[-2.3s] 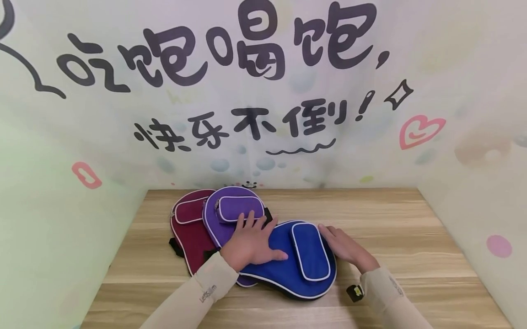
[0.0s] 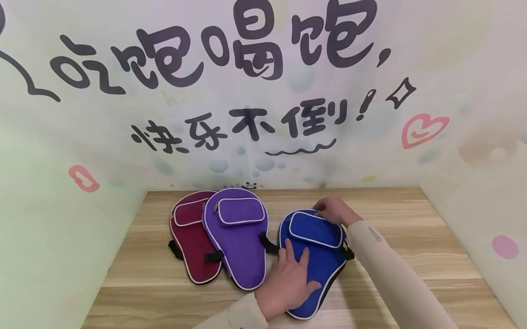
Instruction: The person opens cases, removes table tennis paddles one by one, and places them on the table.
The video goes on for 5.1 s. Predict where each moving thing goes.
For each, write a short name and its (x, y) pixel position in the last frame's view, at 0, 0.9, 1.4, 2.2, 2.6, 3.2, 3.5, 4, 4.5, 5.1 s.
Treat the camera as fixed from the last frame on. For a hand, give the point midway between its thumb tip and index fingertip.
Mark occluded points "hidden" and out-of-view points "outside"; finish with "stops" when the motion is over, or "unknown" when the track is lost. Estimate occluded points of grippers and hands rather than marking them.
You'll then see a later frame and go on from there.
blue paddle case with black lining: (312, 256) (312, 249) stops
left hand: (313, 264) (317, 259) (316, 254) (311, 236) stops
right hand: (314, 212) (308, 204) (307, 202) (294, 198) (281, 201) (276, 213) (277, 212) (278, 212) (277, 212) (287, 202)

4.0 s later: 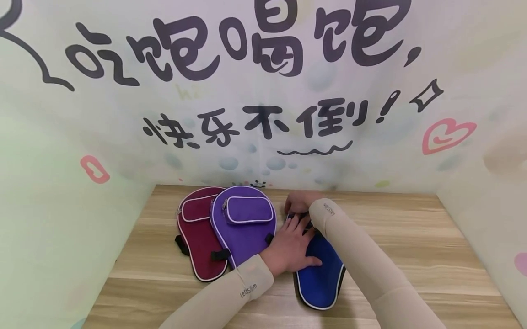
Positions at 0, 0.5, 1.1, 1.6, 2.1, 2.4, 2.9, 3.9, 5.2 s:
blue paddle case with black lining: (319, 253) (320, 252) (321, 252) (320, 247) (320, 242) (319, 241) stops
right hand: (287, 213) (286, 213) (297, 204) (321, 202) (335, 204) (339, 206) (345, 209) (350, 239) (333, 292)

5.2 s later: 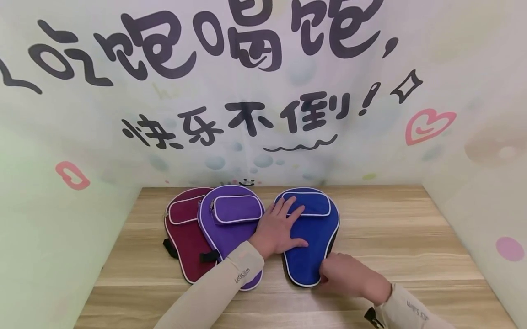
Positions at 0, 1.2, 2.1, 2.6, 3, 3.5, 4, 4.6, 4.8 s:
right hand: (323, 286) (282, 284) (322, 207) (338, 185) (330, 191) (327, 202) (329, 206) stops

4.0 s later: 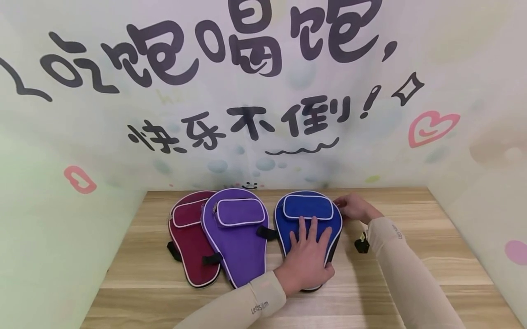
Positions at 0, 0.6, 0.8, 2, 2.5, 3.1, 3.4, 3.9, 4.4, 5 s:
blue paddle case with black lining: (309, 235) (308, 234) (307, 233) (290, 237) (282, 236) (282, 236) (282, 236) (282, 235) (281, 236) hidden
left hand: (330, 244) (329, 244) (331, 248) (272, 228) (257, 226) (260, 215) (264, 200) stops
right hand: (332, 209) (331, 209) (331, 209) (331, 209) (333, 209) (333, 209) (333, 208) (333, 207) (334, 204) (306, 240)

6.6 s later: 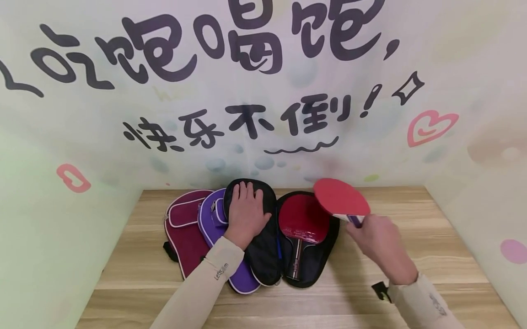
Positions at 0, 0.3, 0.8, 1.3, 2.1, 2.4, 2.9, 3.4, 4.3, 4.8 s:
red paddle with purple handle: (343, 202) (388, 203) (412, 209) (418, 210) (420, 213) stops
right hand: (357, 231) (398, 231) (421, 234) (432, 237) (431, 243) (429, 240) (386, 219) (328, 229) (294, 256) (310, 254)

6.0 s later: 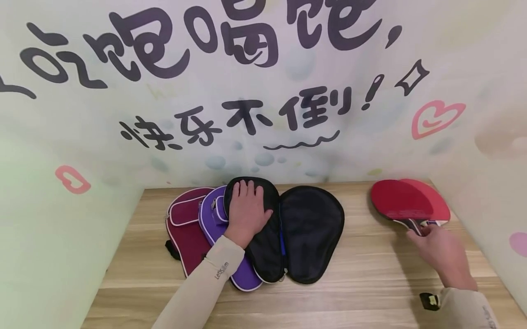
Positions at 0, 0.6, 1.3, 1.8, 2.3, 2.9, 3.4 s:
blue paddle case with black lining: hidden hidden (285, 233) (285, 232) (286, 231) (289, 231) (301, 233)
dark red paddle with black handle: (403, 205) (425, 203) stops
right hand: (413, 239) (431, 231) (434, 235) (438, 230) (371, 195) (342, 204) (340, 209)

